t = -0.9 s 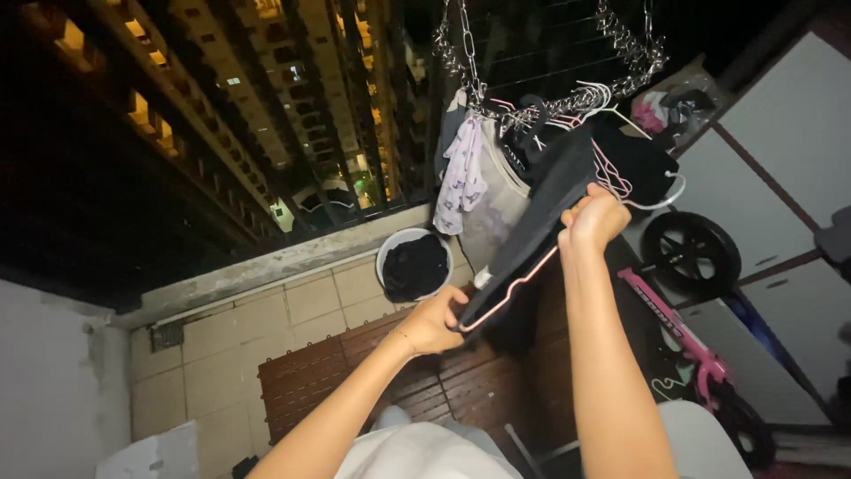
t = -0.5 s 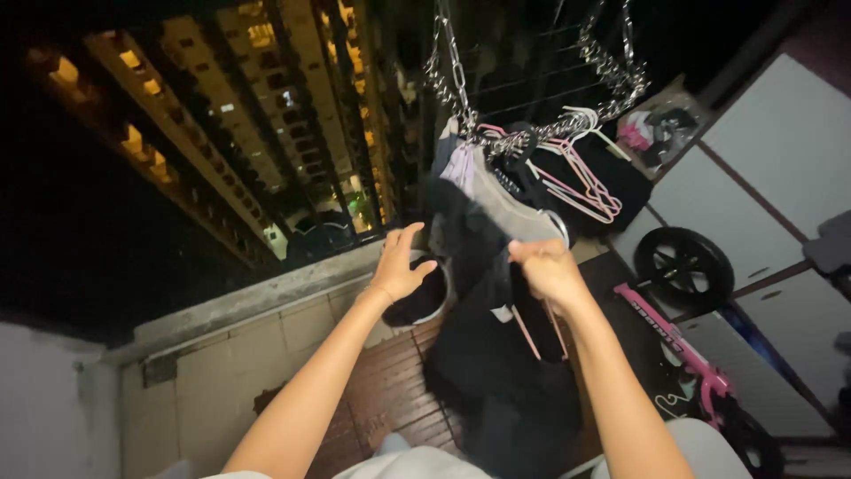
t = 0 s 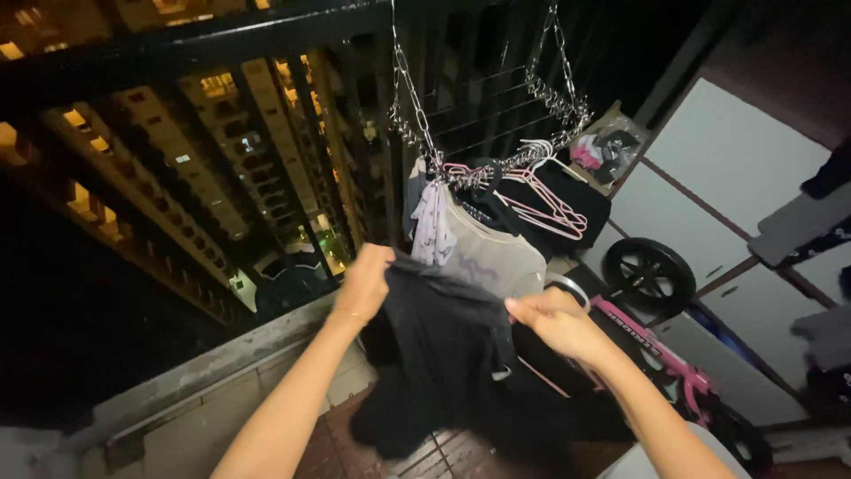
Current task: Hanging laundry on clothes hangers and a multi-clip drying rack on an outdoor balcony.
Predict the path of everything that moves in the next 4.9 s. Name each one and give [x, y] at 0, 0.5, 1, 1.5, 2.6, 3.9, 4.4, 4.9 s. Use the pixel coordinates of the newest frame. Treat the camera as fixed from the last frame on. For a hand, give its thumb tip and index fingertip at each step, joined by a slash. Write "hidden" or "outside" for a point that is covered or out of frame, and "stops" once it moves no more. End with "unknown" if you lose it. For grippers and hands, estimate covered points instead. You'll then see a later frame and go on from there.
black T-shirt: [459, 353] [598, 370] [711, 321] [659, 240] [582, 203] hidden hidden hidden
pink hanger with white hook: [558, 333] [729, 323] [797, 257] [656, 191] [564, 160] hidden hidden hidden
bunch of pink and white hangers: [539, 202] [539, 202] [572, 164] [564, 169] [536, 179] hidden hidden hidden
shiny black garment: [395, 333] [395, 333] [395, 333] [395, 333] [395, 333] [395, 333] [395, 333] [383, 311]
left hand: [382, 263]/[390, 255] [364, 261]/[361, 244] [525, 211]/[525, 200] [549, 229]/[560, 204] [530, 247]/[529, 236] [344, 366]/[341, 363] [365, 396]/[361, 391] [361, 356]/[363, 364]
right hand: [513, 301]/[518, 321] [691, 315]/[695, 332] [772, 244]/[783, 253] [646, 190]/[652, 193] [564, 163]/[565, 167] [419, 344]/[416, 347] [392, 376]/[380, 356] [388, 297]/[389, 292]

